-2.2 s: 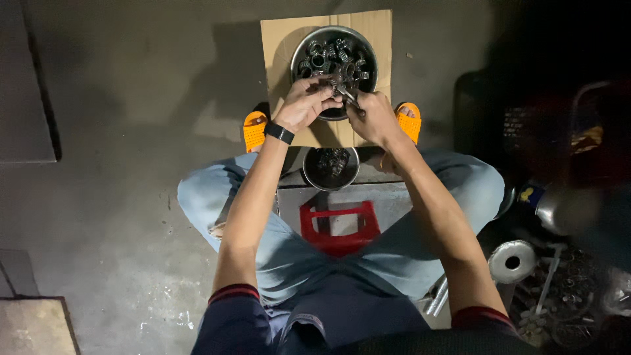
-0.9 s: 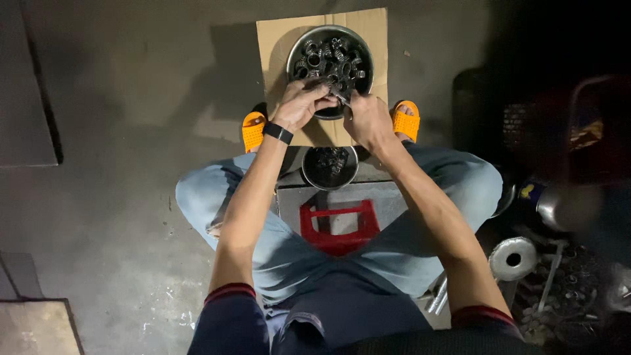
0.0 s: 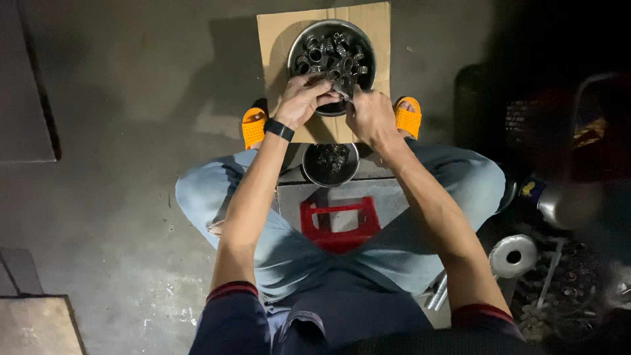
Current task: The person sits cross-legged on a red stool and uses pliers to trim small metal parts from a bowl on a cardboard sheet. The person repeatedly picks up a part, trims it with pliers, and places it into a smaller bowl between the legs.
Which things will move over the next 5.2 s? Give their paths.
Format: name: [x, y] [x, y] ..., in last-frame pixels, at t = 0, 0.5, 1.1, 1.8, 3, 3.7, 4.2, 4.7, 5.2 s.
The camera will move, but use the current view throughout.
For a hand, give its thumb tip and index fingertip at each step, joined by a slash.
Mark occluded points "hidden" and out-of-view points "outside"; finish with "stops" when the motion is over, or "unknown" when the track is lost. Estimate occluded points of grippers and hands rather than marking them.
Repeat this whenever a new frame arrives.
metal pliers: [348, 97] [348, 97] [348, 99] [440, 66] [433, 75] [430, 76] [425, 82] [365, 95] [347, 97]
small ribbed metal ring: [334, 84] [335, 84] [333, 87] [338, 54] [338, 165] hidden hidden hidden hidden
left hand: [331, 83]/[334, 76] [332, 85]/[333, 79] [331, 87]/[333, 80] [339, 60]/[339, 49] [350, 172]/[342, 171] [343, 119]/[344, 120] [334, 39]/[334, 46] [324, 100]/[315, 70] [324, 98]/[331, 74]
right hand: [352, 108]/[352, 105] [351, 109]/[354, 105] [354, 112]/[356, 114] [430, 79]/[422, 78] [424, 83]/[415, 91] [418, 89]/[421, 104] [418, 92]/[432, 103] [368, 107]/[379, 114] [349, 106]/[350, 104]

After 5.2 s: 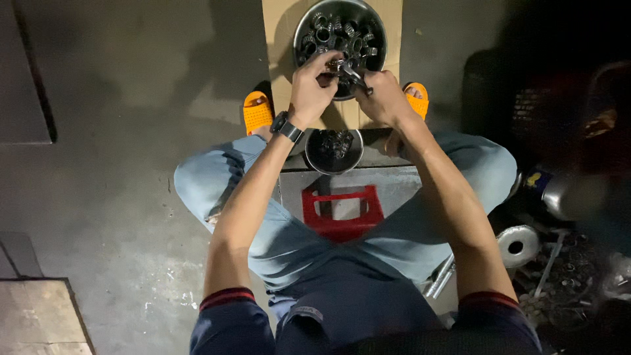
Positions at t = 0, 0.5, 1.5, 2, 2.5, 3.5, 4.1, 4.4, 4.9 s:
metal pliers: [357, 79] [359, 81] [360, 81] [358, 79] [358, 81] [356, 84] [357, 83] [355, 84] [391, 63]
left hand: [333, 79]/[341, 53] [338, 60]/[350, 64] [342, 75]/[350, 57] [340, 70]/[346, 58] [338, 69]/[343, 69] [338, 72]/[339, 68] [340, 74]/[351, 63] [339, 74]/[340, 69] [330, 57]/[324, 47]
right hand: [359, 88]/[359, 86] [361, 89]/[370, 92] [359, 87]/[370, 98] [355, 93]/[363, 97] [361, 91]/[367, 99] [366, 91]/[367, 98] [354, 93]/[363, 102] [364, 93]/[367, 94] [398, 82]/[403, 86]

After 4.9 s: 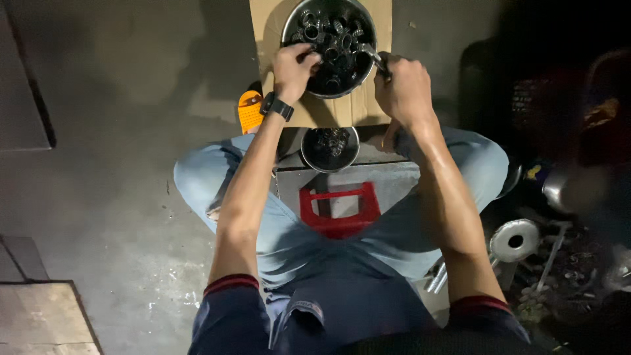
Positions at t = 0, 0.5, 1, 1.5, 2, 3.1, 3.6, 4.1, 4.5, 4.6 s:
metal pliers: [377, 59] [374, 57] [382, 53] [405, 57] [434, 63] [378, 54] [351, 75] [353, 73] [352, 78] [353, 78]
small ribbed metal ring: [314, 58] [327, 44] [324, 55] [333, 148] [347, 147] hidden hidden hidden hidden hidden
small ribbed metal ring: hidden hidden hidden hidden hidden [304, 54] [329, 65] [335, 60] [333, 66] [333, 66]
left hand: [318, 54]/[311, 44] [328, 55]/[323, 39] [329, 64]/[329, 39] [333, 163]/[330, 156] [348, 152]/[342, 154] [310, 59]/[308, 49] [338, 74]/[329, 55] [342, 73]/[335, 49] [327, 68]/[332, 60] [327, 68]/[334, 59]
right hand: [385, 77]/[389, 82] [382, 75]/[385, 81] [381, 64]/[393, 82] unknown

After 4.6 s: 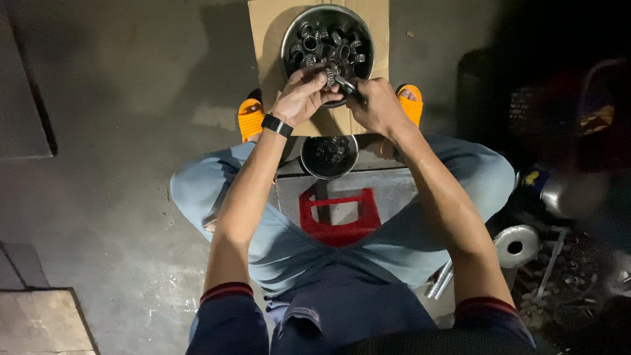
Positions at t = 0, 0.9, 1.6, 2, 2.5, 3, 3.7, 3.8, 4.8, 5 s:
right hand: [353, 100]/[358, 102] [358, 97]/[356, 99] [350, 96]/[353, 94] [352, 93]/[351, 90] [350, 97]/[352, 100] stops

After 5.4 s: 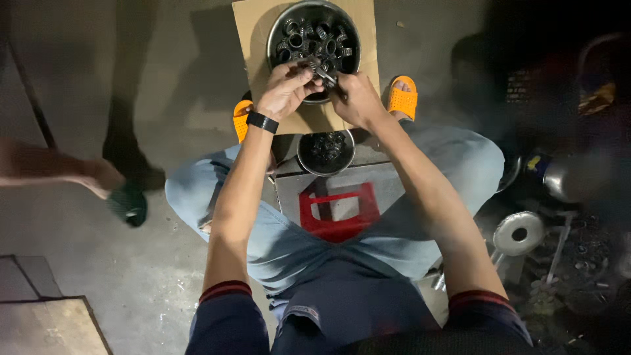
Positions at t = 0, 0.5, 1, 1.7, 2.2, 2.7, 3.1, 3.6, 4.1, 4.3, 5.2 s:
left hand: [312, 73]/[315, 64] [313, 74]/[315, 66] [311, 72]/[313, 69] [312, 75]/[318, 63] [314, 70]/[315, 63] [315, 65]/[318, 60] [315, 61]/[315, 54] [307, 53]/[299, 49] [304, 53]/[309, 51] [307, 54]/[312, 53] [310, 72]/[312, 64]

